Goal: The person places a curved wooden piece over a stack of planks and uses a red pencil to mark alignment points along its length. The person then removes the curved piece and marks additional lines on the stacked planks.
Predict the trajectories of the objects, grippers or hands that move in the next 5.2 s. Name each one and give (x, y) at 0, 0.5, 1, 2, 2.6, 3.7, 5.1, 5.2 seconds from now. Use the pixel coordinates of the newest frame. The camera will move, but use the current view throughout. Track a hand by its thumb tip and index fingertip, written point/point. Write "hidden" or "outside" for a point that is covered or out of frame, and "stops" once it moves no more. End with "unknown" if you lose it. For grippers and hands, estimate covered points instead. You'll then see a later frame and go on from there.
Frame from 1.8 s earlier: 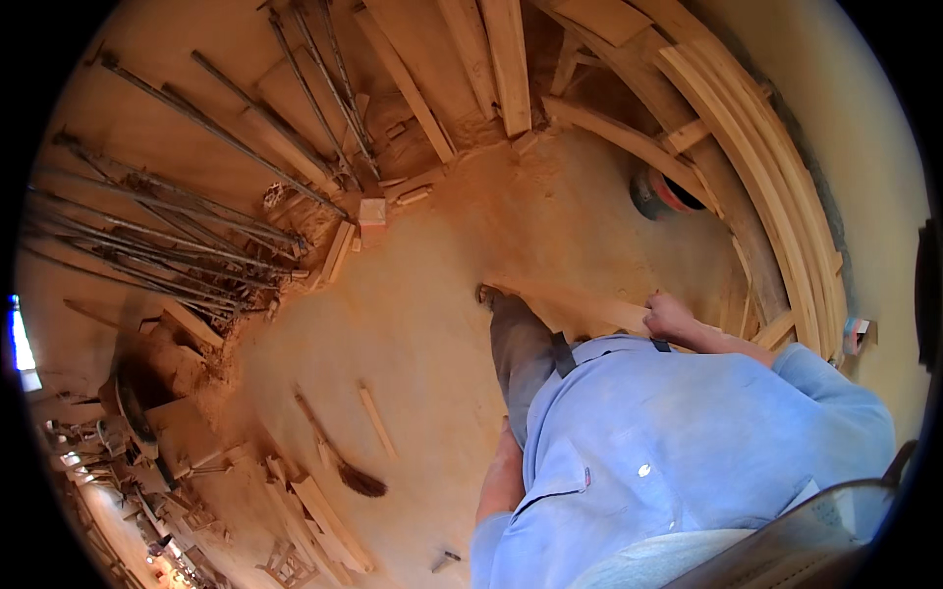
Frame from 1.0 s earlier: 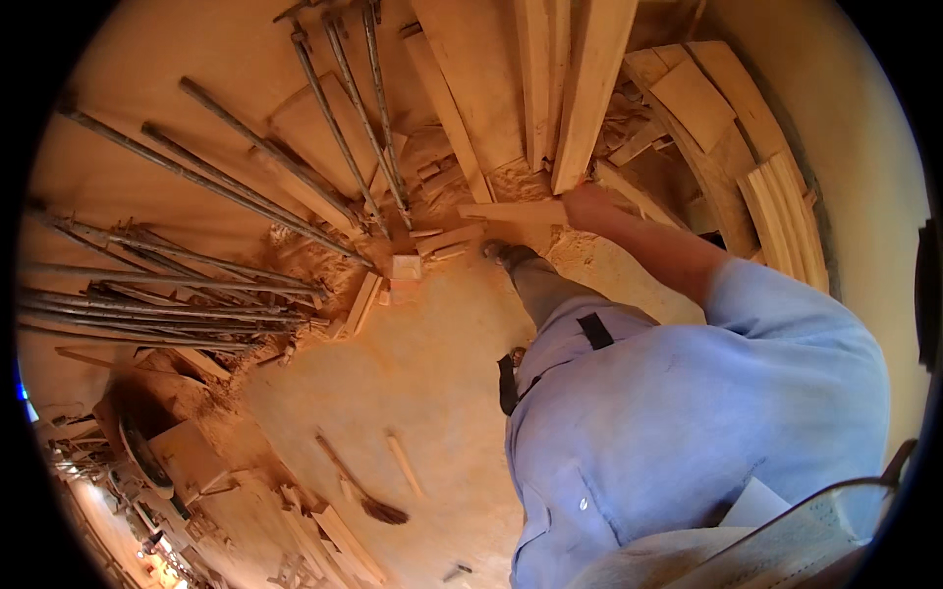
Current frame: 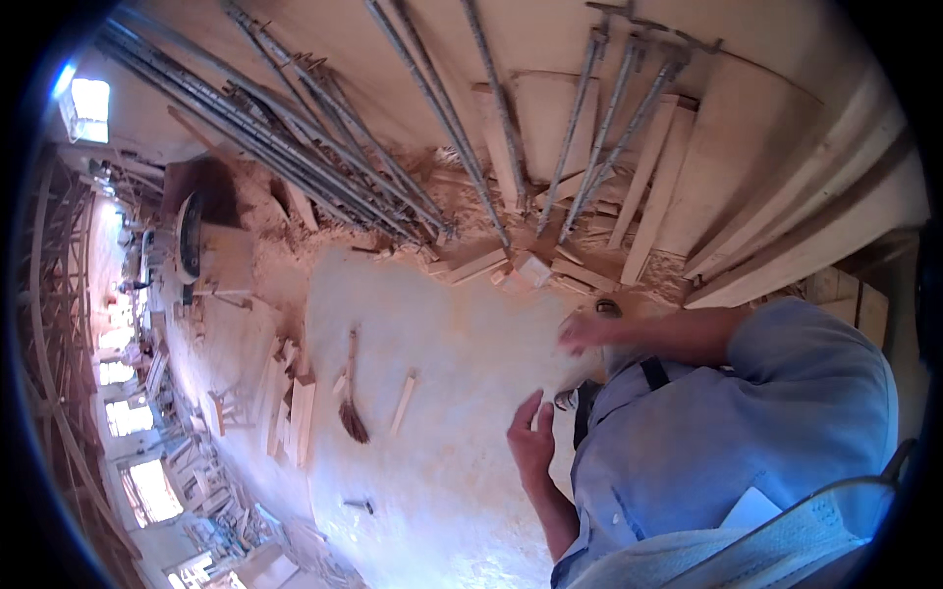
red carpenter pencil: hidden (523, 482) (478, 526) (528, 469) (543, 500) outside outside outside
left hand: (554, 408)/(543, 399) (637, 498)/(657, 457) (571, 567)/(580, 538) (611, 496)/(616, 458) (623, 487)/(624, 462) (609, 545)/(605, 537) (596, 520)/(586, 498) (597, 518)/(586, 495)
right hand: (568, 349)/(566, 348) (548, 473)/(556, 472) (534, 525)/(532, 521) (554, 457)/(558, 462) (557, 469)/(566, 474) outside outside/(578, 577) outside/(579, 577)

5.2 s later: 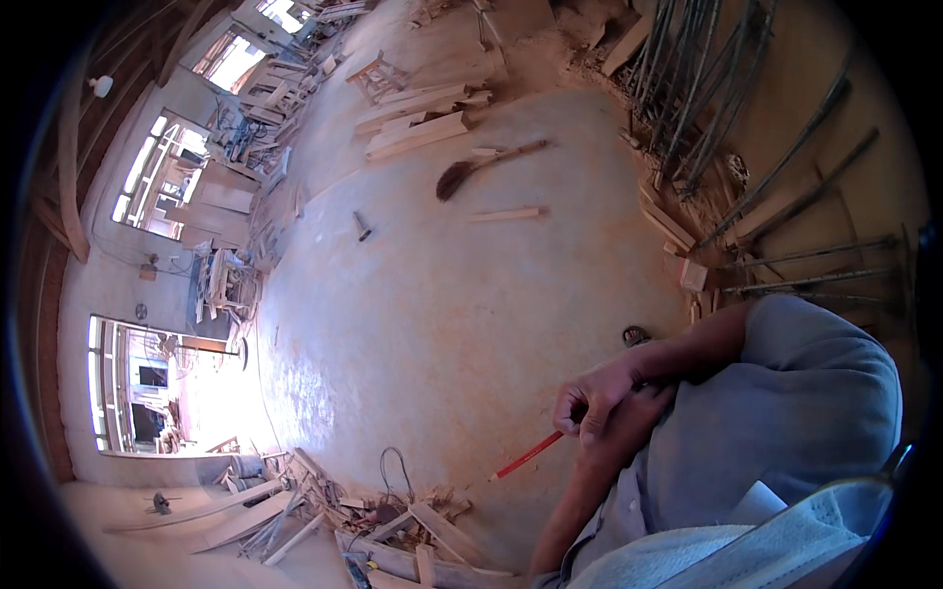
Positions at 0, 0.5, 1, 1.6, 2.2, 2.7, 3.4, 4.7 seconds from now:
red carpenter pencil: (530, 454) (536, 449) (551, 452) (549, 440) (553, 434) (559, 445) (552, 425) (555, 427)
left hand: (651, 406)/(677, 378) (661, 415)/(684, 388) (669, 416)/(693, 391) (668, 414)/(692, 388) (672, 411)/(693, 387) (675, 414)/(698, 389) (668, 413)/(688, 392) (652, 411)/(680, 383)
right hand: (585, 449)/(591, 432) (587, 449)/(596, 434) (597, 447)/(612, 427) (600, 445)/(608, 430) (600, 437)/(612, 423) (606, 438)/(624, 417) (599, 439)/(608, 431) (587, 426)/(602, 429)

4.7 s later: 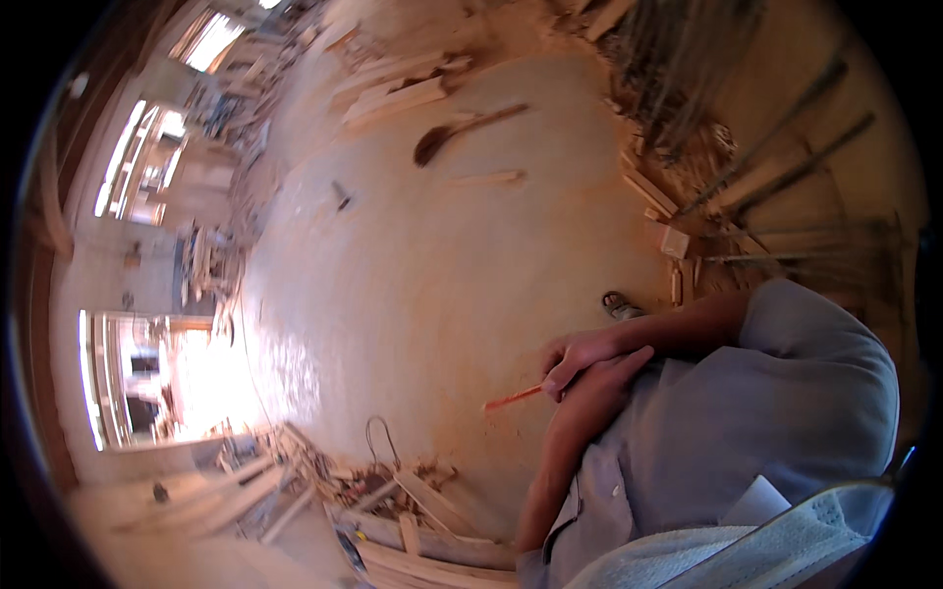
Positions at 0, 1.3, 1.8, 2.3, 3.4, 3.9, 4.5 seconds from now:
red carpenter pencil: (517, 396) (496, 451) (439, 470) (376, 460) (375, 540) (396, 558) (407, 550)
left hand: (620, 380)/(649, 352) (533, 432)/(528, 428) (480, 461)/(463, 449) (431, 485)/(420, 482) (459, 558)/(453, 571) (457, 557)/(464, 573) (460, 583)/outside
right hand: (550, 395)/(566, 398) (516, 445)/(529, 435) (448, 476)/(453, 473) (370, 463)/(385, 465) (379, 541)/(380, 540) (397, 554)/(397, 563) (410, 544)/(409, 557)

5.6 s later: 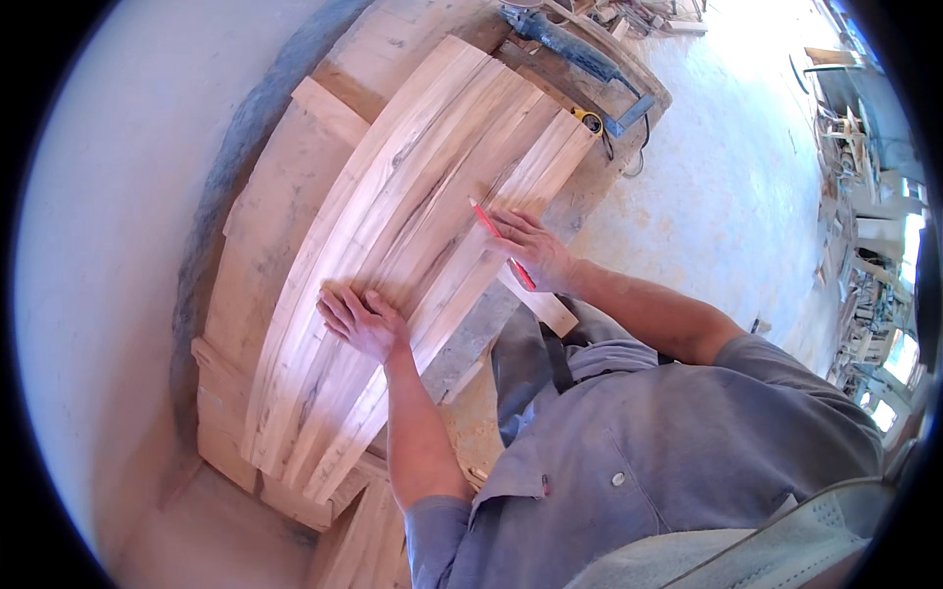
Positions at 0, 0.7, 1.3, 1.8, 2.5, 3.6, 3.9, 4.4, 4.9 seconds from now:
red carpenter pencil: (501, 244) (509, 239) (513, 266) (508, 266) (568, 316) (625, 341) (619, 337) stops
long pale plank with pencil marks: (314, 236) (320, 243) (327, 234) (319, 213) (414, 302) (445, 371) (453, 369) (457, 391) (449, 389)
left hand: (371, 289)/(343, 282) (307, 256)/(300, 259) (300, 257)/(297, 282) (279, 261)/(280, 284) (373, 350)/(364, 349) (421, 416)/(415, 413) (415, 406)/(414, 393) (448, 419)/(428, 393) (447, 410)/(428, 388)
right hand: (515, 260)/(490, 240) (518, 259)/(495, 235) (514, 280)/(501, 260) (511, 284)/(496, 259) (563, 335)/(555, 312) (619, 354)/(612, 335) (617, 352)/(606, 335) stops

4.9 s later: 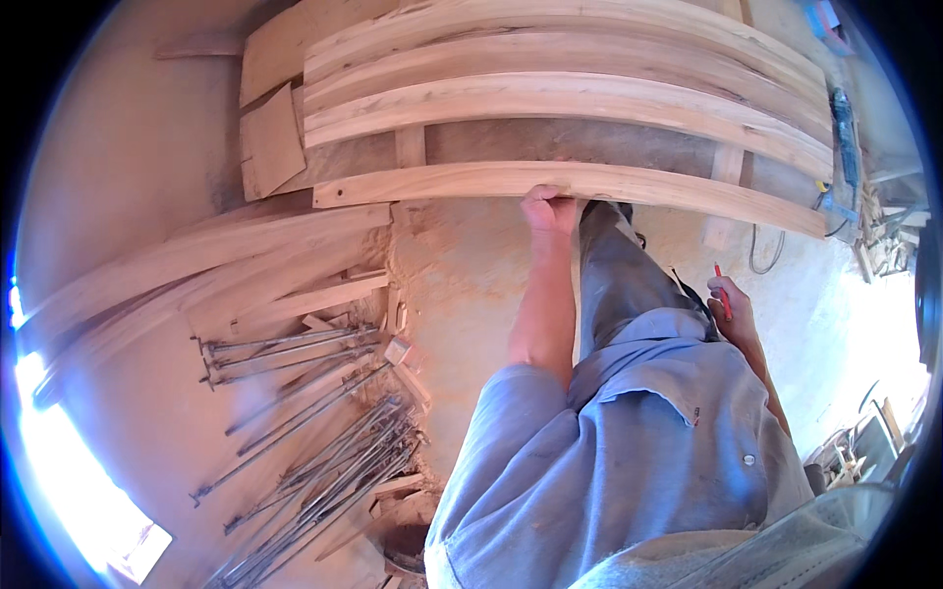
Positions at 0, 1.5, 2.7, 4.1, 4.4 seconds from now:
red carpenter pencil: (723, 293) (711, 298) (819, 246) hidden hidden
long pale plank with pencil marks: (567, 180) (568, 139) (579, 197) stops
long pale plank with knots: (567, 99) (567, 99) (597, 167) (559, 157) (572, 156)
left hand: (542, 194)/(542, 166) (504, 110)/(507, 107) (491, 188)/(494, 173) (509, 166)/(515, 161) (484, 173)/(445, 172)
right hand: (713, 301)/(711, 285) (703, 312)/(703, 294) (815, 249)/(814, 244) (810, 208)/(820, 201) (802, 199)/(813, 191)

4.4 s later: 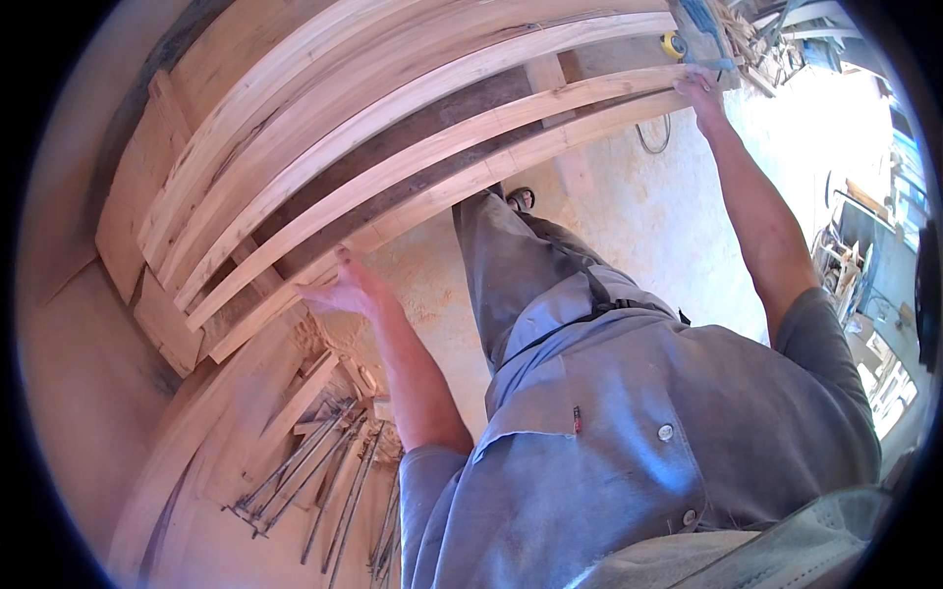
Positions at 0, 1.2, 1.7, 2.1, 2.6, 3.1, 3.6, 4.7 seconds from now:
red carpenter pencil: hidden hidden (671, 149) (676, 204) (666, 202) (561, 148) (576, 159) (668, 82)
long pale plank with pencil marks: (449, 191) (445, 188) (445, 188) (445, 188) (453, 170) (432, 173) (435, 178) (452, 197)
long pale plank with knots: (420, 155) (403, 157) (416, 142) (472, 136) (465, 144) (438, 151) (437, 153) (450, 154)
left hand: (329, 252)/(297, 273) (387, 161)/(365, 148) (350, 159)/(345, 159) (397, 218)/(363, 162) (398, 222)/(389, 166) (394, 211)/(376, 157) (396, 213)/(378, 161) (396, 220)/(373, 168)
right hand: (673, 81)/(683, 66) (683, 115)/(687, 112) (657, 151)/(667, 141) (658, 200)/(667, 192) (649, 197)/(648, 194) (550, 147)/(546, 133) (556, 147)/(554, 142) (649, 65)/(642, 63)

